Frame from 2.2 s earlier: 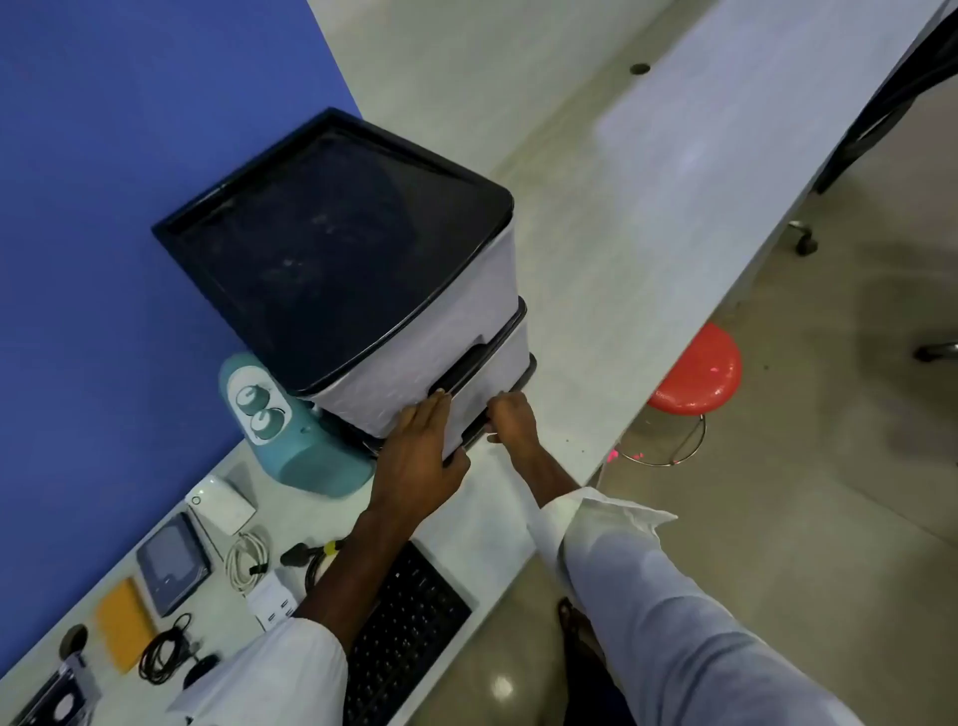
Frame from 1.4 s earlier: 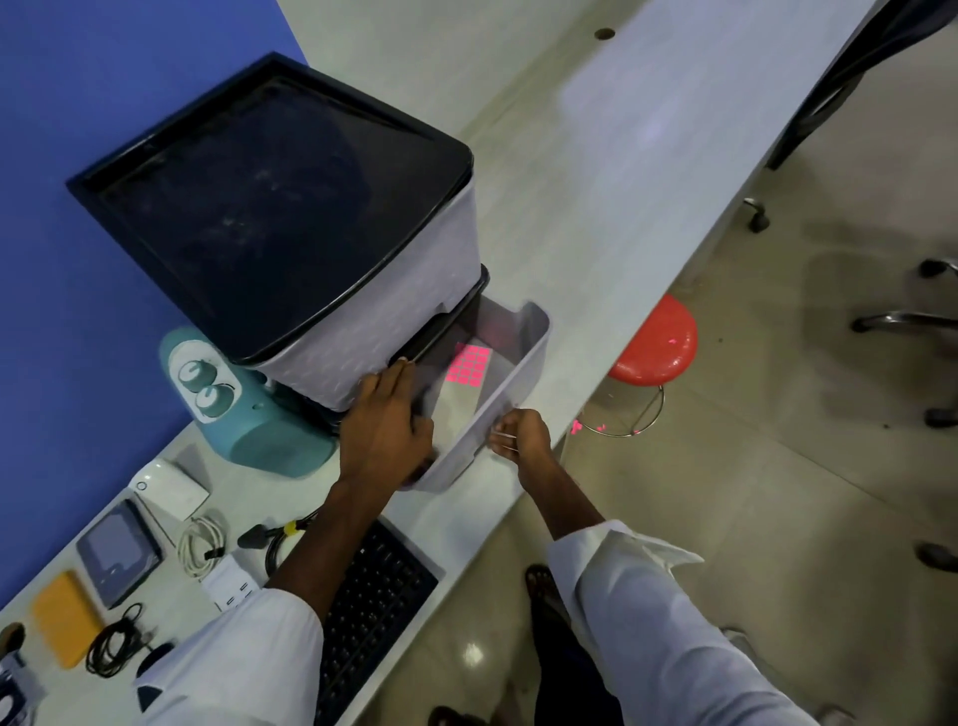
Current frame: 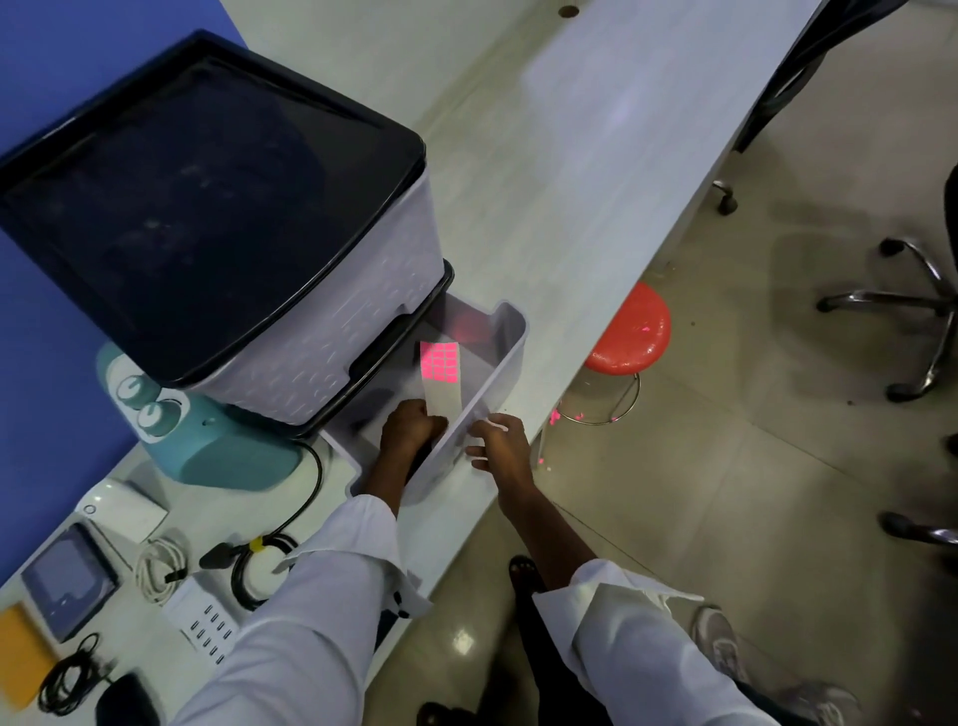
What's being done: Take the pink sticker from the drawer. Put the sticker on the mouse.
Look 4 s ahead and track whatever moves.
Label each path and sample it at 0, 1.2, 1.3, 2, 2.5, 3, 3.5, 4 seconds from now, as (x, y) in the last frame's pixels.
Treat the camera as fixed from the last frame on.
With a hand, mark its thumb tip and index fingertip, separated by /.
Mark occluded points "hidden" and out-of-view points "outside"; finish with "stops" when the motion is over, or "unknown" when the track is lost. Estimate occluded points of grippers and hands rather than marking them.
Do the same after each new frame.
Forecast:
lower gray plastic drawer: (442, 386) (423, 371) stops
sheet of pink stickers: (442, 394) (137, 594) (104, 626) outside outside outside outside (118, 725)
left hand: (446, 424)/(438, 419) (231, 573)/(229, 548) (216, 600)/(210, 575) outside (132, 705)/(117, 692) (147, 684)/(144, 672) (143, 687)/(145, 671) (106, 707)/(111, 699)
right hand: (471, 428)/(477, 424) (288, 511)/(278, 520) (250, 536)/(242, 548) (142, 700)/(137, 699) (163, 678)/(160, 675) (182, 673)/(164, 673) (194, 670)/(167, 663) (161, 667)/(158, 651)

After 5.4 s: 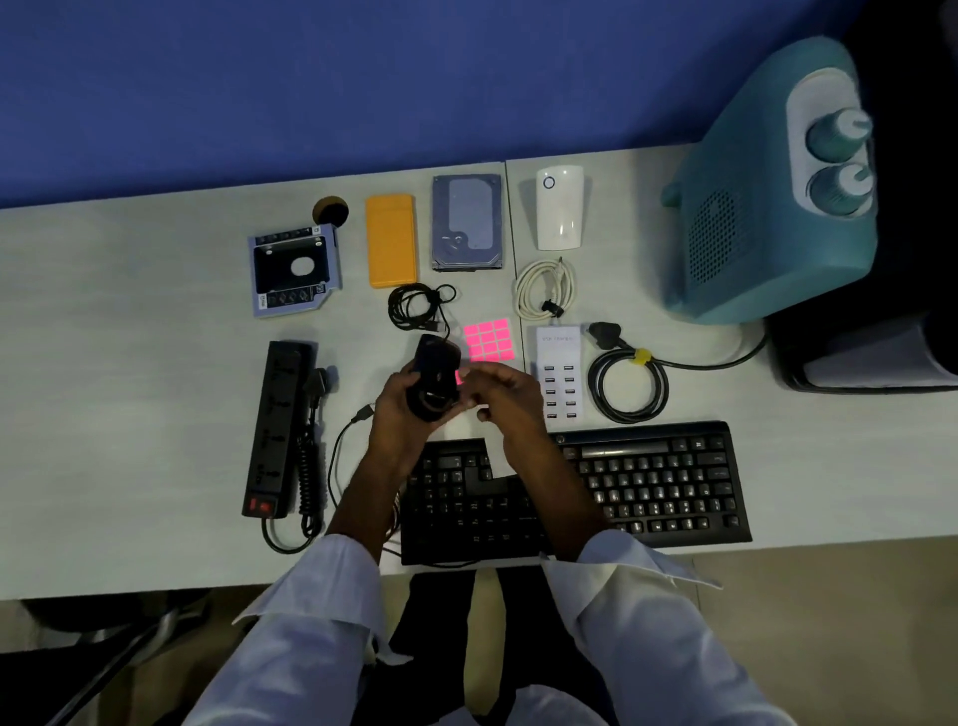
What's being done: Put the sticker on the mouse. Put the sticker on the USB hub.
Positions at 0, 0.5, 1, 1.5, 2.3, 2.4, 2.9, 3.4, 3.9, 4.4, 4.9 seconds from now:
sheet of pink stickers: (497, 392) (497, 392) (497, 392) (497, 392) (497, 392) (497, 392) (507, 399) (506, 404) (502, 406) (540, 380) (540, 380)
small pink sticker: (458, 377) (434, 375) (425, 373) hidden hidden hidden hidden hidden hidden hidden hidden
small pink sticker: hidden hidden hidden hidden hidden hidden hidden hidden hidden (530, 386) (586, 384)
left hand: (422, 376)/(443, 361) (416, 389)/(440, 370) (413, 383)/(432, 364) (454, 396)/(409, 356) (488, 412)/(468, 399) (489, 409)/(474, 398) (484, 389)/(486, 376) (486, 385)/(489, 378) (478, 388)/(487, 386) (519, 384)/(524, 380) (580, 371)/(551, 327)
right hand: (467, 380)/(464, 372) (437, 375)/(439, 370) (429, 388)/(452, 359) (493, 409)/(503, 373) (503, 412)/(522, 387) (504, 412)/(521, 389) (503, 409)/(516, 377) (501, 395)/(506, 371) (511, 383)/(506, 379) (535, 393)/(531, 385) (595, 393)/(590, 386)

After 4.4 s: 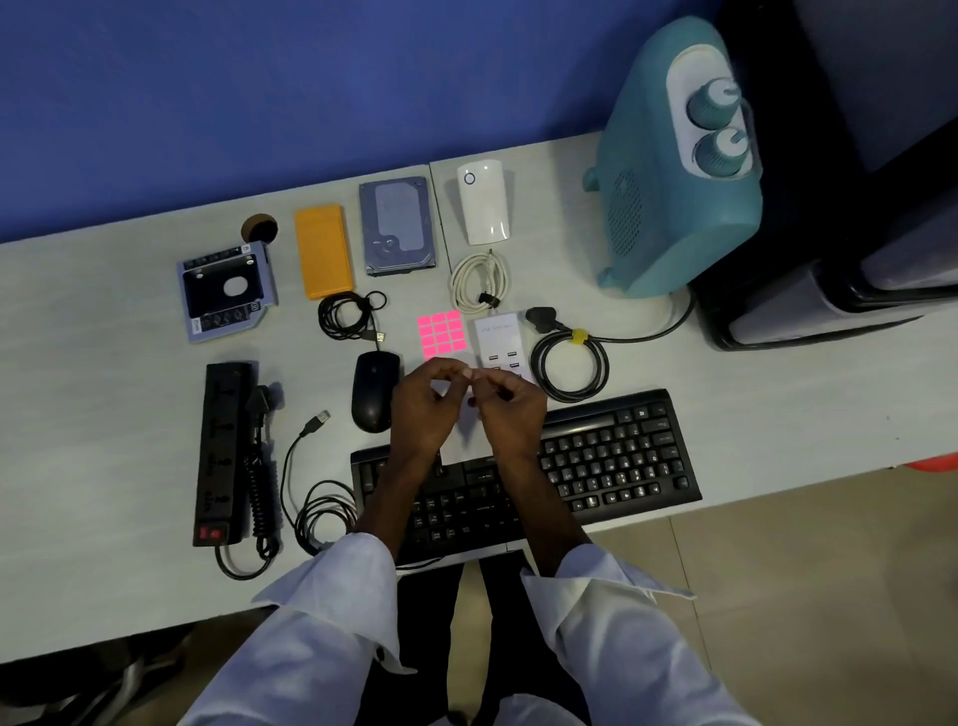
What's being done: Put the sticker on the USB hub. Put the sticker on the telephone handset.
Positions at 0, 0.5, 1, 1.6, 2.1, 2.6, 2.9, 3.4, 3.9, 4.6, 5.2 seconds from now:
white multiport USB hub: (503, 350) (503, 353) (492, 354) (487, 374) (486, 374) (513, 353) (513, 352) (511, 366) stops
small pink sticker: (472, 376) (526, 368) (546, 356) (492, 353) (494, 359) hidden hidden hidden hidden hidden hidden
left hand: (461, 375)/(465, 371) (519, 356)/(487, 317) (505, 334)/(489, 313) (482, 349)/(483, 329) (486, 351)/(497, 324) (536, 351)/(504, 314) (519, 348)/(493, 316) (442, 396)/(427, 379) (441, 403)/(421, 385) (442, 405)/(427, 396) (450, 388)/(449, 378)
right hand: (477, 382)/(472, 375) (535, 375)/(530, 369) (550, 358)/(550, 354) (493, 357)/(496, 352) (498, 365)/(517, 350) (543, 375)/(541, 350) (531, 371)/(535, 343) (444, 389)/(441, 369) (445, 377)/(457, 363) (451, 381)/(462, 366) (454, 381)/(460, 364)

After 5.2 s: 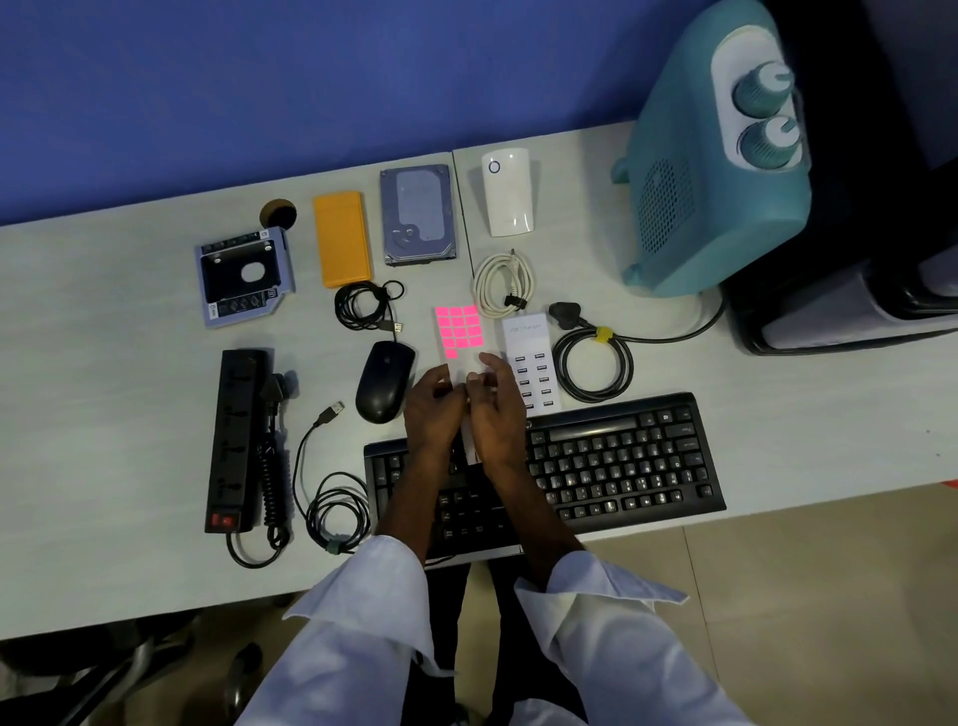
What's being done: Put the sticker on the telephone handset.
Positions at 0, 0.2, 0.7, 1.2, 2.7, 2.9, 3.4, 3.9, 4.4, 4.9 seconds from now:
sheet of pink stickers: (465, 379) (466, 378) (465, 392) (456, 397) (470, 368) stops
small pink sticker: hidden hidden hidden hidden (291, 428) (286, 424) (223, 422) (226, 420) hidden hidden
left hand: (468, 383)/(467, 373) (451, 376)/(452, 367) (444, 392)/(448, 367) (443, 393)/(451, 373) (283, 430)/(215, 417) (274, 432)/(208, 398) (201, 446)/(244, 431) (208, 447)/(256, 430) (219, 430)/(244, 425) (270, 418)/(207, 382)
right hand: (472, 377)/(478, 359) (470, 379)/(468, 356) (456, 381)/(456, 355) (458, 372)/(455, 366) (300, 422)/(294, 424) (294, 416)/(293, 419) (225, 417)/(228, 417) (223, 416)/(236, 414) (262, 430)/(275, 397) (307, 426)/(311, 399)

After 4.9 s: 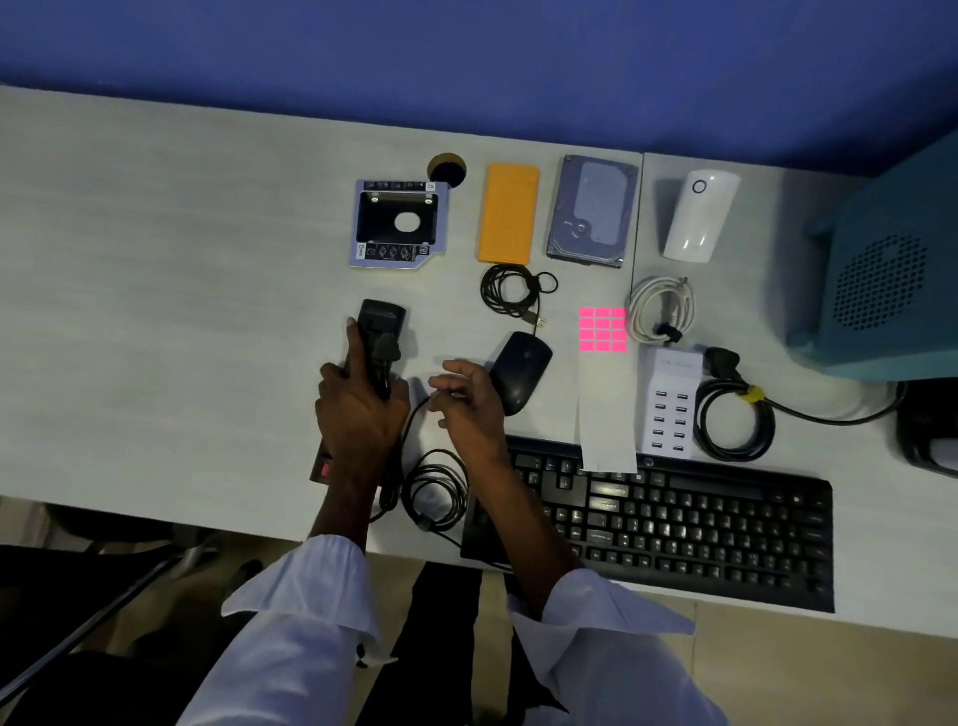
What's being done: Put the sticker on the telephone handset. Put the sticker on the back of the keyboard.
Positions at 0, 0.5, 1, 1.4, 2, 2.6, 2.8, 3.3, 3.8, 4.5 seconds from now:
sheet of pink stickers: (606, 388) (606, 388) (606, 388) (610, 388) (601, 401) (583, 395) (592, 380) (641, 375) stops
black power strip with coiled cord: (359, 394) (370, 395) (404, 401) stops
black keyboard: (650, 521) (650, 521) (650, 521) (650, 521) (650, 521) (650, 521) (650, 521) (650, 521) (651, 520) (693, 512)
small pink sticker: hidden hidden hidden hidden hidden hidden (625, 353) (628, 427) (689, 543) (739, 590)
left hand: (398, 378)/(349, 325) (422, 377)/(359, 332) (590, 424)/(574, 426) (600, 389)/(592, 387) (589, 372)/(588, 363) (573, 367)/(594, 356) (583, 348)/(589, 331) (621, 424)/(640, 419) (653, 591)/(655, 472) (667, 565)/(691, 483)
right hand: (437, 399)/(445, 372) (550, 389)/(549, 372) (616, 409)/(616, 401) (621, 411)/(621, 398) (615, 378)/(615, 357) (615, 358)/(611, 355) (627, 363)/(625, 358) (626, 436)/(634, 420) (700, 555)/(699, 545) (743, 603)/(737, 591)

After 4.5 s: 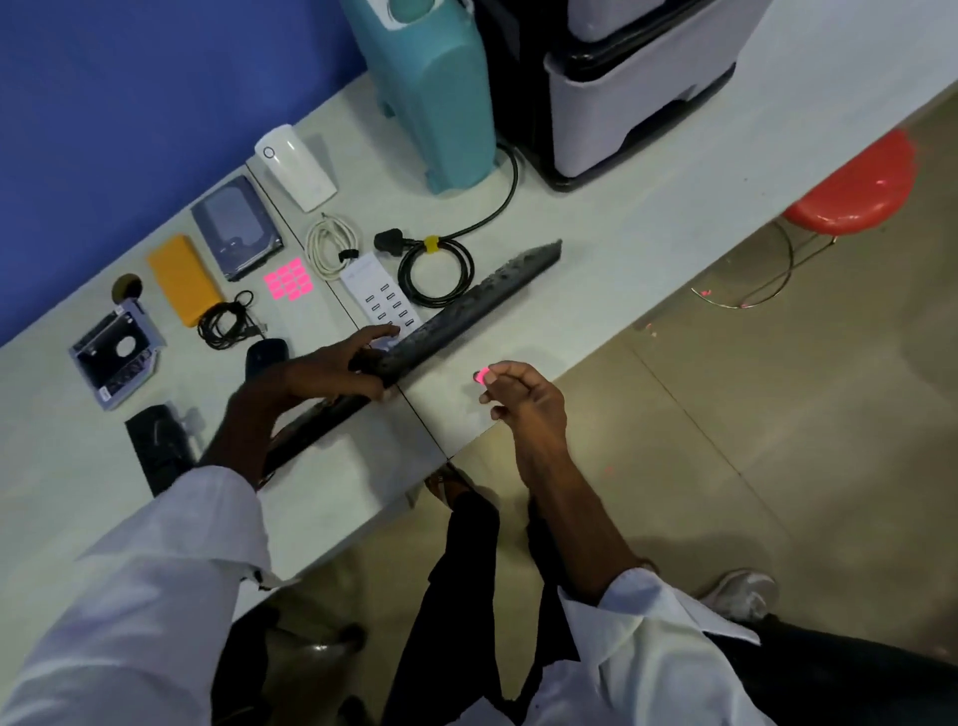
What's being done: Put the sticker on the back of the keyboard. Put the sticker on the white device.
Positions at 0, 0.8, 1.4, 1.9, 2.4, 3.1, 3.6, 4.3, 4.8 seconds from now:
black keyboard: (412, 355) (383, 306) (382, 306) (400, 320) (438, 393) (435, 387) (443, 392) stops
small pink sticker: (482, 376) (414, 272) (412, 271) (429, 295) hidden hidden hidden hidden hidden
left hand: (384, 403)/(405, 338) (339, 317)/(372, 274) (337, 316)/(368, 273) (356, 352)/(377, 295) (431, 447)/(444, 368) (439, 458)/(433, 393) (314, 340)/(303, 323) (316, 319)/(276, 264) (288, 305)/(264, 272)
right hand: (487, 381)/(487, 377) (421, 279)/(424, 277) (408, 276)/(437, 284) (433, 313)/(442, 318) (496, 380)/(483, 373) (521, 396)/(499, 410) (402, 346)/(385, 354) (302, 323)/(309, 306) (289, 326)/(302, 286)

